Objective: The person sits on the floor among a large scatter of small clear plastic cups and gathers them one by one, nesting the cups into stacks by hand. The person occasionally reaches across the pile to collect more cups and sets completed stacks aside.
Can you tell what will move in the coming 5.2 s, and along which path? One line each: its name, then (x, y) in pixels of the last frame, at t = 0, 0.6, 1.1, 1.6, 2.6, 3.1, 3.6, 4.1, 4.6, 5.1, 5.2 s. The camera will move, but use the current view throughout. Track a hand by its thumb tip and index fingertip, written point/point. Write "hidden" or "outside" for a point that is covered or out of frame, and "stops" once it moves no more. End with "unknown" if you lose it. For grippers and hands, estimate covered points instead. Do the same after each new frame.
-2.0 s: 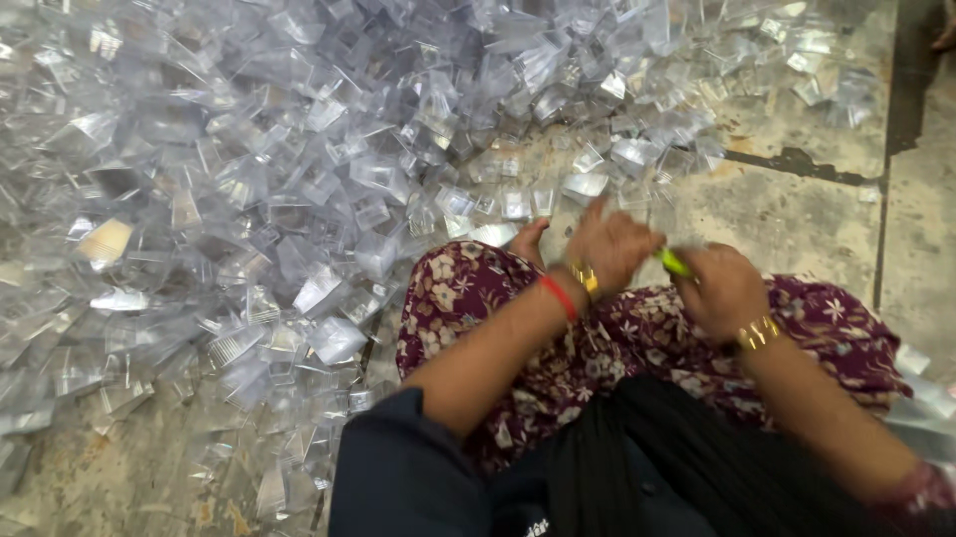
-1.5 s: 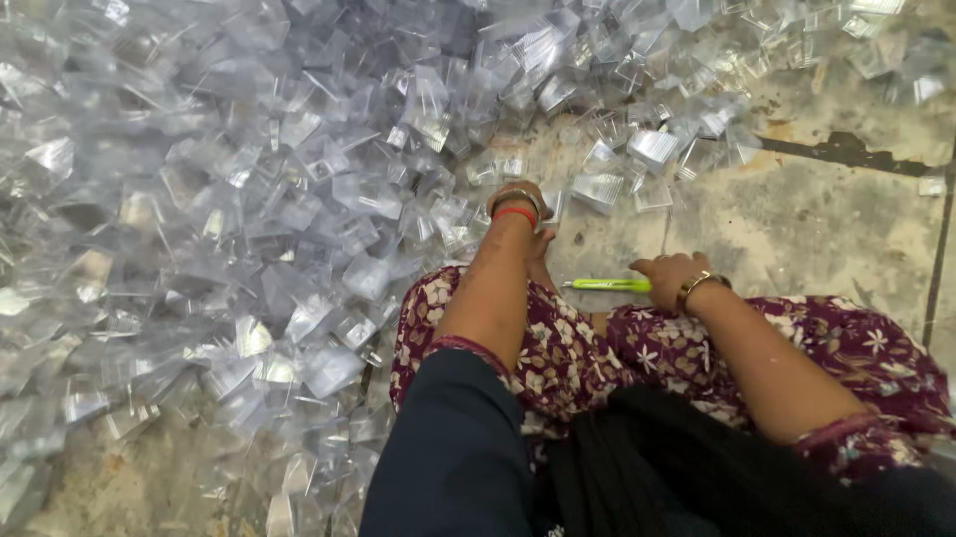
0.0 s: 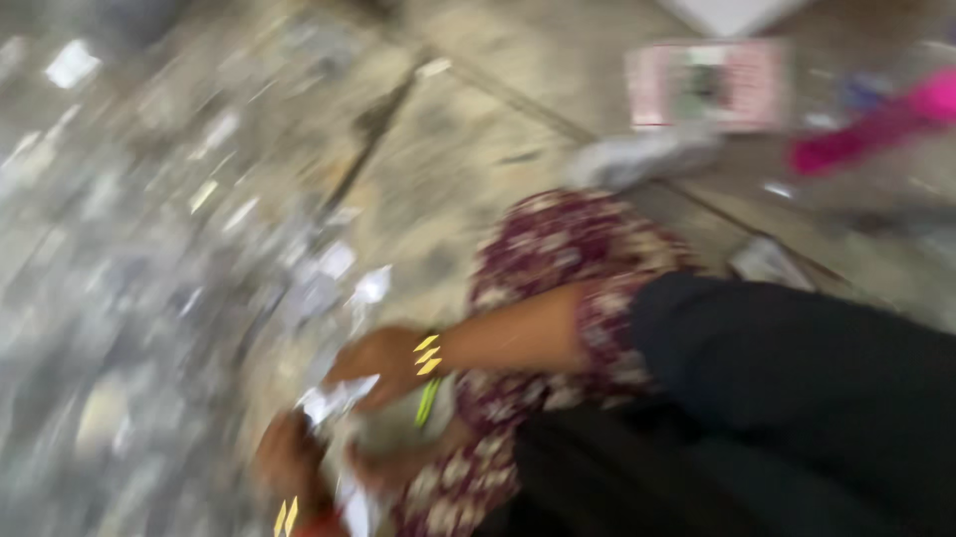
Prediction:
stack of clear plastic cups: hidden hidden hidden hidden (401, 327) (406, 322) (411, 326) (400, 332) (387, 321) stops
left hand: (301, 408)/(294, 397) (647, 392)/(677, 300) unknown
right hand: (355, 420)/(319, 389) (357, 440)/(334, 425) (361, 471)/(330, 459) (359, 334)/(349, 306) (399, 328)/(366, 308) (398, 317)/(374, 299) (395, 326)/(388, 304) (395, 339)/(370, 314) (402, 318)/(354, 291) (393, 323)/(362, 300) (393, 320)/(363, 297)

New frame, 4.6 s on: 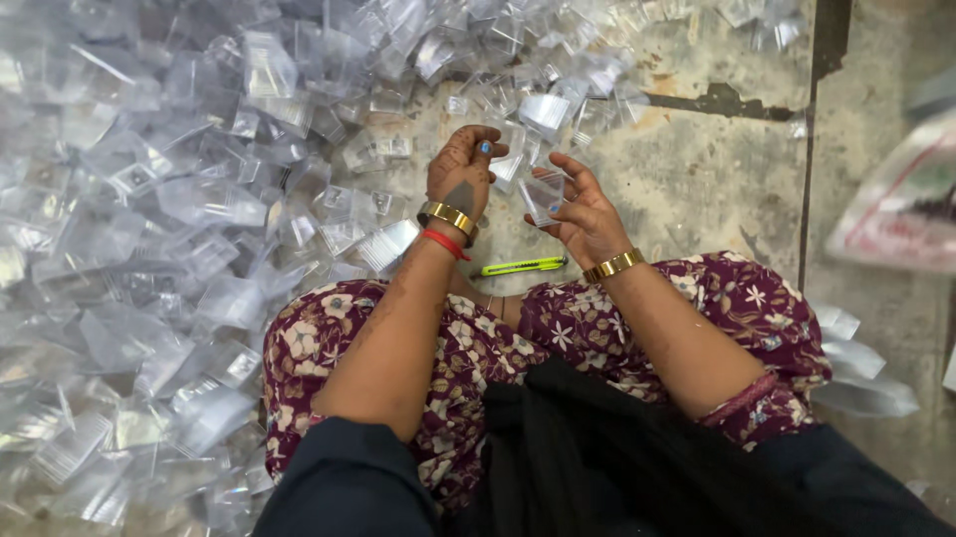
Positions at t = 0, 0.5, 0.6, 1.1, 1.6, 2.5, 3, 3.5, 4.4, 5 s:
stack of clear plastic cups: (542, 197) (540, 194) (540, 192) (568, 211) (568, 218) (524, 252) (496, 275) (510, 235) (490, 220) (498, 168)
left hand: (485, 141)/(497, 134) (533, 179)/(534, 188) (531, 179)/(535, 185) (525, 167)/(525, 160) (430, 115)/(429, 102) (546, 193)/(533, 169) outside (455, 171)/(466, 133) (361, 162)/(361, 143) (379, 171)/(387, 133)
right hand: (555, 210)/(556, 154) (544, 203)/(547, 165) (546, 202)/(549, 165) (568, 178)/(564, 174) (556, 199)/(554, 165) (486, 230)/(495, 189) (477, 260)/(487, 213) (506, 216)/(523, 197) (460, 212)/(492, 186) (455, 164)/(486, 123)

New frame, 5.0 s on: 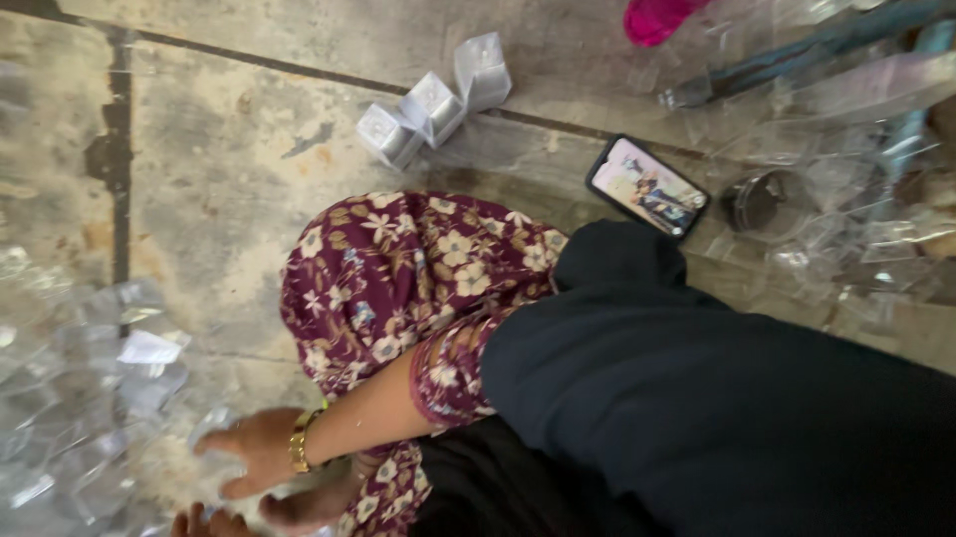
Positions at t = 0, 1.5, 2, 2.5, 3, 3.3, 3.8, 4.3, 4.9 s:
stack of clear plastic cups: (218, 436) (266, 393) (252, 390) (257, 383) (260, 382) (270, 378) (268, 389) (275, 325) (285, 317)
left hand: (251, 474)/(212, 463) (245, 396)/(256, 389) (209, 424)/(208, 407) (210, 420)/(200, 413) (175, 455)/(168, 450) (208, 421)/(203, 413) (230, 415)/(231, 401) (176, 449)/(173, 438) (271, 342)/(249, 327)
right hand: (202, 516)/(164, 456) (276, 409)/(224, 402) (261, 387)/(212, 377) (261, 380)/(212, 370) (233, 377)/(210, 367) (253, 390)/(212, 374) (269, 393)/(216, 383) (200, 324)/(204, 303) (217, 324)/(196, 306)

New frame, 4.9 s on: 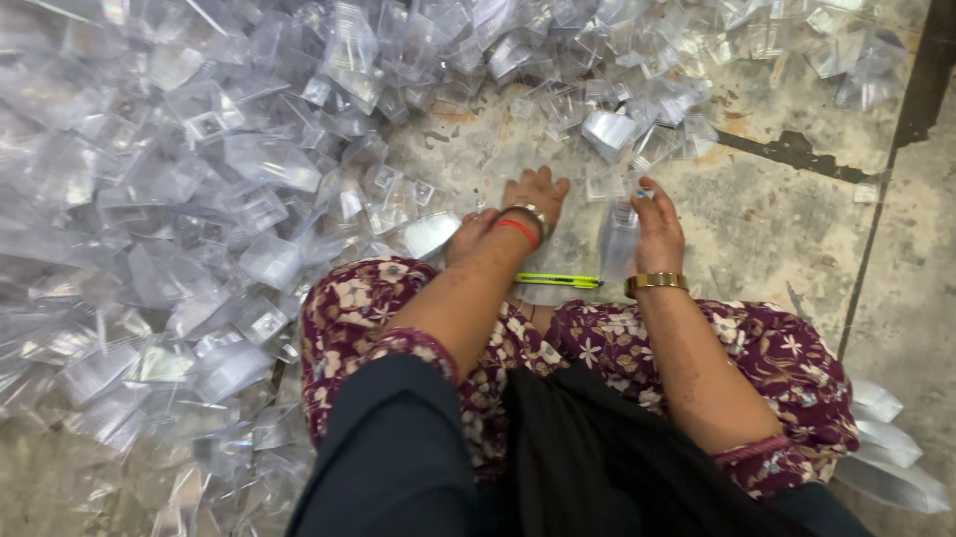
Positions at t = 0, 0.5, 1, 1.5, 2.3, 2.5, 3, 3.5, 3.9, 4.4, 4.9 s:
stack of clear plastic cups: (618, 239) (601, 240) (596, 234) (593, 245) (586, 247) (595, 248) (587, 243) (587, 241) (574, 248) (621, 254) (602, 242)
left hand: (552, 198)/(565, 181) (599, 157)/(589, 161) (408, 171)/(381, 165) (501, 170)/(472, 128) (586, 158)/(573, 131) (597, 172)/(583, 170) (530, 153)/(522, 133) (541, 120)/(545, 107) (542, 200)/(548, 191) (277, 80)/(230, 63) (349, 98)/(284, 50)
right hand: (636, 189)/(643, 169) (603, 199)/(615, 163) (596, 194)/(602, 161) (586, 198)/(597, 162) (582, 216)/(593, 179) (595, 210)/(608, 177) (588, 221)/(597, 186) (588, 210)/(598, 176) (577, 228)/(581, 184) (683, 204)/(635, 197) (648, 188)/(623, 189)

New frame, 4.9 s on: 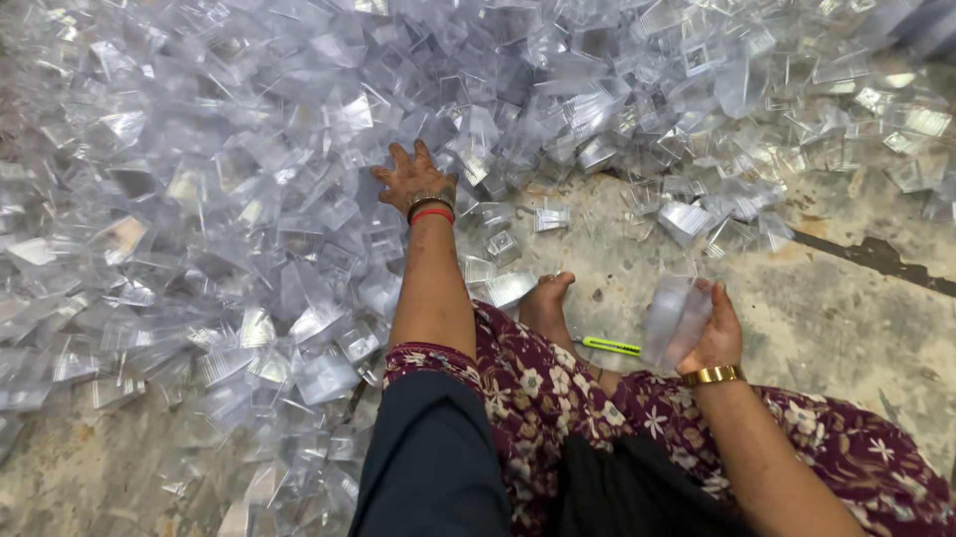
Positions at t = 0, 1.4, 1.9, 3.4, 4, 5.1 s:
stack of clear plastic cups: (672, 322) (655, 330) (637, 350) (648, 321) (638, 327) (640, 321)
left hand: (458, 175)/(417, 137) (568, 202)/(573, 199) (668, 250)/(674, 238) (528, 207)/(528, 204) (638, 265)/(649, 258) (609, 245)/(611, 243)
right hand: (721, 276)/(695, 274) (683, 273)/(662, 278) (644, 299)/(636, 280) (660, 288)/(657, 271) (651, 299)/(641, 281) (642, 296)/(641, 280)

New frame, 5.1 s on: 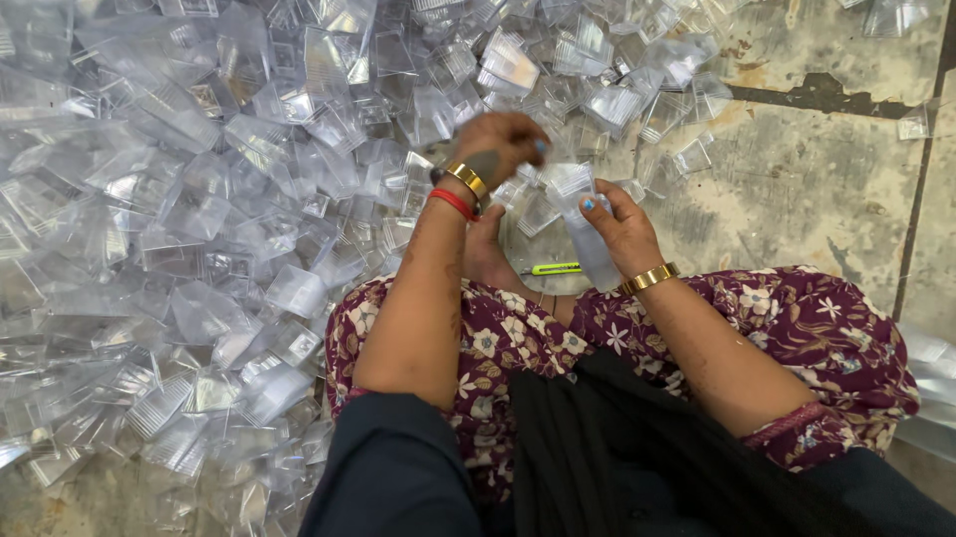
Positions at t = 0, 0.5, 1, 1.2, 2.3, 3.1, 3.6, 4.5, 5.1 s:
stack of clear plastic cups: (589, 228) (596, 219) (591, 217) (590, 216) (587, 194) (579, 229) (567, 220) (601, 226) (767, 203)
left hand: (539, 154)/(542, 151) (519, 166)/(503, 150) (515, 181)/(491, 141) (515, 162)/(490, 129) outside/(924, 534) (443, 133)/(433, 119) (549, 194)/(553, 186) (524, 212)/(534, 191) (522, 192)/(527, 163)
right hand: (585, 202)/(582, 182) (604, 198)/(602, 168) (599, 199)/(596, 171) (598, 200)/(596, 172) (563, 190)/(588, 148) (584, 194)/(592, 162) (562, 209)/(579, 168) (668, 170)/(604, 164) (736, 190)/(771, 134)

